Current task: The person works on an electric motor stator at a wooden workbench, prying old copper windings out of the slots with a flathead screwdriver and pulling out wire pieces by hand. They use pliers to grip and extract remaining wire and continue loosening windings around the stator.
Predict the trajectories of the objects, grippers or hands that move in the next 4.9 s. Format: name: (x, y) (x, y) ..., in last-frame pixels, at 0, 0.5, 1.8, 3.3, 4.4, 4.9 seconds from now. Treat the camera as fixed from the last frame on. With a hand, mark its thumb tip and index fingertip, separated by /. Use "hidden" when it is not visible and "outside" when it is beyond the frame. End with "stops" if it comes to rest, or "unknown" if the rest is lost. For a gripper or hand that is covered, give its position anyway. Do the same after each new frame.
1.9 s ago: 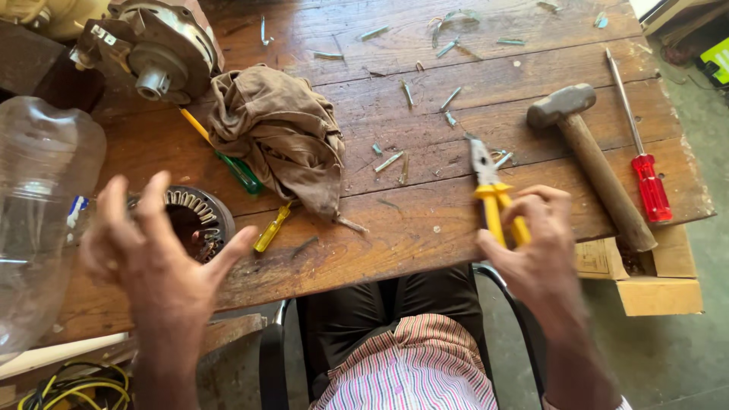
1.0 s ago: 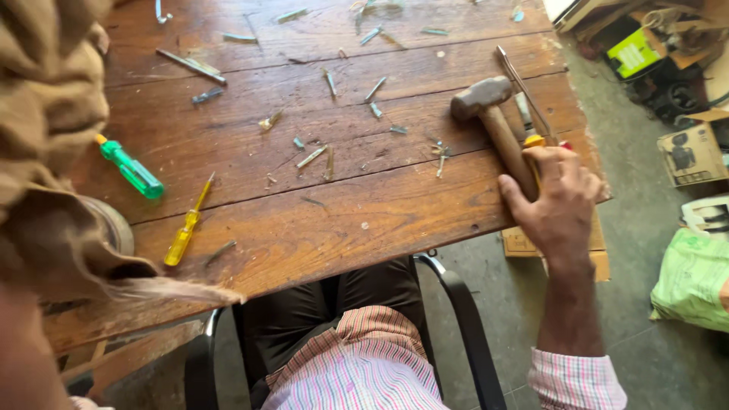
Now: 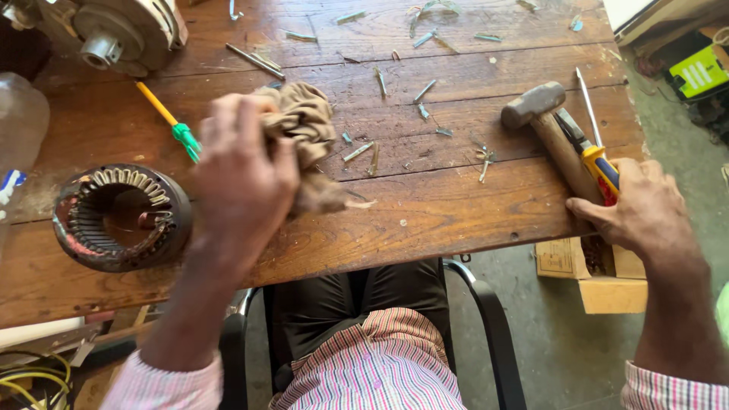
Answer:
brown cloth rag: (294, 139) (340, 124) (426, 0) (618, 90) outside hidden
yellow-handled pliers: (592, 155) (610, 168) (637, 298) (631, 300) (570, 312) (610, 210)
wooden-handled hammer: (558, 142) (573, 152) (619, 269) (619, 271) (540, 315) (566, 194)
red-handled flathead screwdriver: (600, 148) (615, 156) (630, 321) (626, 324) (581, 281) (580, 181)
left hand: (281, 139)/(262, 110) (393, 128)/(376, 103) outside (576, 45)/(577, 14) outside unknown
right hand: (575, 202)/(616, 174) (592, 216)/(624, 199) (583, 329)/(600, 324) (566, 320)/(587, 310) (517, 353)/(529, 320) (568, 263)/(585, 241)

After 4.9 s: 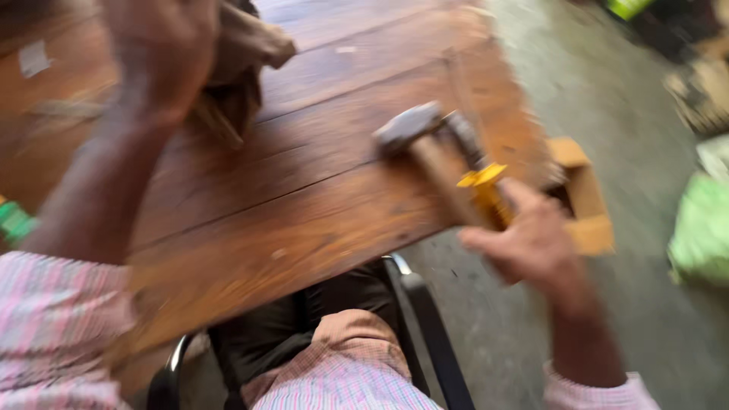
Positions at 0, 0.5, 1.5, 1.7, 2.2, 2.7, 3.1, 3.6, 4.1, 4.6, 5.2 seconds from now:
brown cloth rag: hidden hidden (109, 97) (109, 97) (109, 97) (109, 97) (109, 97) (109, 97) (109, 97) (109, 97) (112, 51)
yellow-handled pliers: (483, 179) (455, 64) (457, 55) (457, 55) (457, 55) (457, 55) (457, 55) (457, 55) (457, 55) (457, 55) (476, 45)
wooden-handled hammer: (439, 171) (432, 74) (387, 88) stops
red-handled flathead screwdriver: (452, 148) (422, 56) (365, 110) stops
ring-shaped motor stator: outside outside outside outside (128, 200) (233, 184) (235, 184) (234, 188) stops
right hand: (467, 236)/(484, 205) (457, 111)/(488, 95) (313, 196)/(311, 181) (305, 196)/(305, 180) (307, 193)/(309, 174) (264, 243)/(284, 147) (264, 235)/(272, 158) (263, 240)/(272, 157) (258, 250)/(274, 157) (303, 186)/(316, 133) (445, 56)/(474, 18)

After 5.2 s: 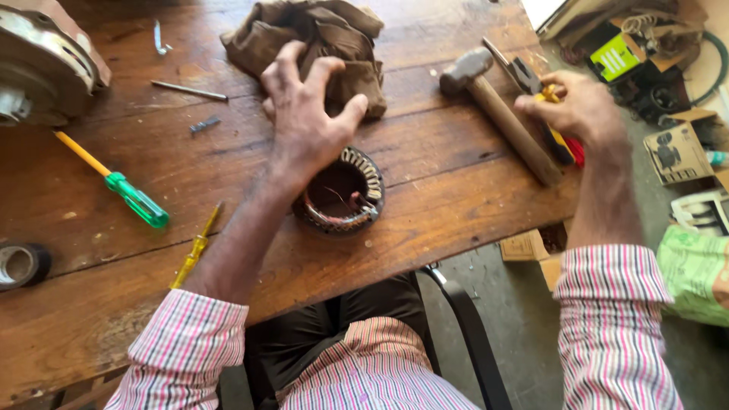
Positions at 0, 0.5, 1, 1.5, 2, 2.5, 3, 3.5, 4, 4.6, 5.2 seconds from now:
brown cloth rag: (308, 55) (322, 63) (286, 87) (273, 126) stops
yellow-handled pliers: (544, 98) (524, 120) (515, 127) stops
red-handled flathead screwdriver: (552, 120) (552, 120) (552, 120) (512, 163) (448, 261) (396, 261) (378, 285) (371, 290) (373, 287) (385, 312) (388, 309)
ring-shaped motor stator: (339, 190) (339, 190) (339, 190) (339, 190) (342, 192) (342, 192) (343, 193) (348, 223) (359, 243) (356, 232) (364, 234)
left hand: (361, 97)/(340, 64) outside (280, 29)/(257, 28) (359, 130)/(348, 127) (355, 120)/(340, 132) (350, 118)/(337, 132) (345, 115)/(334, 131) (353, 138)/(345, 153) (382, 161)/(360, 169) (370, 139)/(356, 156) (362, 172)/(352, 156)
right hand: (518, 102)/(542, 76) (528, 111)/(528, 103) (529, 117)/(521, 109) (514, 134)/(518, 134) (496, 258)/(490, 254) (427, 270)/(425, 264) (377, 307)/(373, 328) (364, 303)/(366, 319) (355, 284)/(356, 286) (380, 331)/(375, 361) (401, 328)/(384, 352)

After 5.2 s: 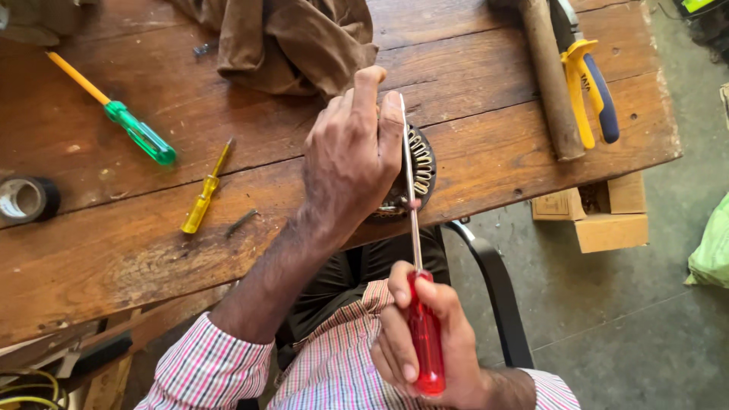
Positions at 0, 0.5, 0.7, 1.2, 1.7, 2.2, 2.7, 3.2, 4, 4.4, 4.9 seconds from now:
red-handled flathead screwdriver: (417, 253) (424, 229) (426, 226) (433, 218) (422, 151) (392, 89) (448, 201) (504, 182) (520, 112) (589, 135) (527, 117)
ring-shaped motor stator: (390, 171) (394, 163) (396, 162) (393, 157) (397, 132) (398, 72) (406, 114) (404, 111) (423, 118) (423, 104) (433, 112)
left hand: (390, 95)/(379, 76) (386, 88)/(372, 93) (383, 87)/(371, 93) (390, 84)/(372, 87) (370, 28)/(355, 22) outside (421, 21)/(409, 3) (396, 19)/(399, 22) (436, 50)/(438, 66) (475, 109)/(458, 95) (456, 149)/(462, 128)
right hand: (427, 277)/(407, 302) (425, 240)/(411, 272) (424, 234)/(412, 266) (426, 218)/(416, 251) (419, 140)/(412, 173) (370, 115)/(376, 143) (430, 230)/(431, 240) (506, 213)/(531, 187) (526, 156)/(536, 111) (605, 162)/(614, 131) (538, 170)/(558, 141)

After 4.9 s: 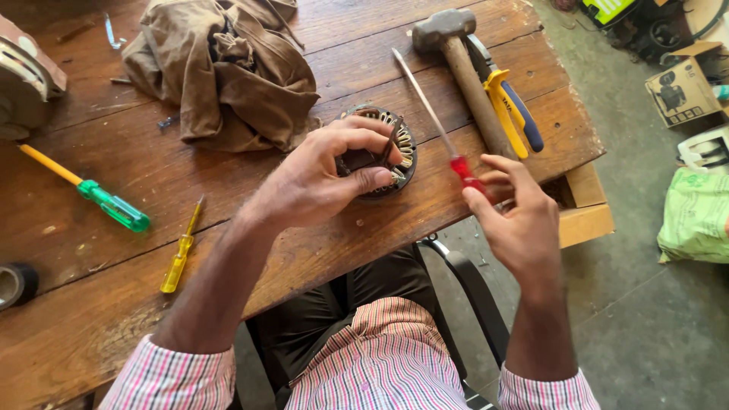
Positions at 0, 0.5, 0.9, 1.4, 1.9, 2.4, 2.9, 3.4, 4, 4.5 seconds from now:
yellow-handled pliers: (497, 82) (508, 83) (516, 79) stops
red-handled flathead screwdriver: (449, 148) (405, 137) stops
ring-shaped motor stator: (374, 153) (370, 155) (370, 156) (376, 155) (374, 151) (370, 153) (364, 167) (369, 168) (371, 167) (368, 162)
copper wire bundle: (391, 142) (389, 156) (397, 145) (402, 133) (399, 129) (398, 130) (397, 130) (406, 128) (393, 133) (402, 137)
left hand: (396, 182)/(399, 164) (386, 175)/(388, 165) (391, 181)/(396, 154) (404, 148)/(398, 138) (397, 138)/(395, 126) (393, 137)/(397, 129) (389, 126)/(403, 134) (399, 138)/(401, 146) (396, 175)/(401, 150) (377, 174)/(389, 157)
right hand: (478, 187)/(490, 159) (504, 104)/(534, 94) (529, 93)/(545, 90) (432, 149)/(442, 130) (410, 129)/(406, 118) (411, 136)/(404, 127) (413, 134)/(411, 113) (440, 129)/(441, 123) (418, 168)/(417, 151) (400, 172)/(403, 144)

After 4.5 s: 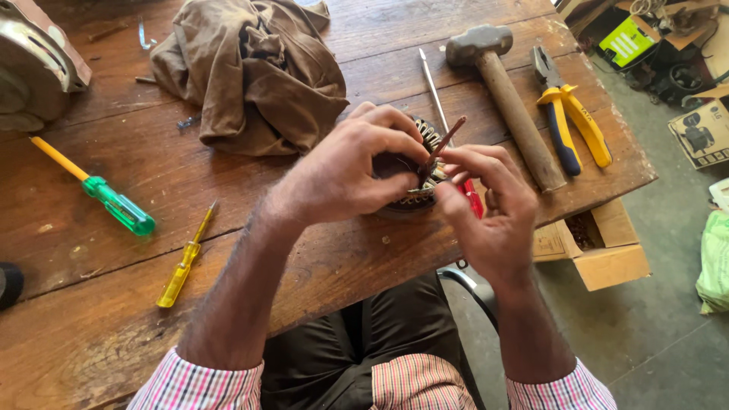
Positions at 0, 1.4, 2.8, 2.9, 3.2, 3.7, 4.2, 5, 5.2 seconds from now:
copper wire bundle: (444, 142) (480, 167) (481, 162) (481, 162) (483, 161) (469, 147) (471, 153) (475, 167) hidden
left hand: (412, 184)/(427, 165) (433, 164)/(431, 166) (432, 90)/(417, 101) (467, 88)/(446, 99) (582, 50)/outside (461, 186)/(451, 160) (395, 93)/(402, 97) (470, 174)/(474, 134) (464, 187)/(462, 150)
right hand: (440, 182)/(445, 150) (462, 181)/(460, 177) (460, 182)/(453, 176) (459, 182)/(455, 177) (459, 181)/(452, 172) (497, 161)/(485, 160) (551, 129)/(585, 129) (483, 198)/(492, 156) (725, 209)/(728, 211)

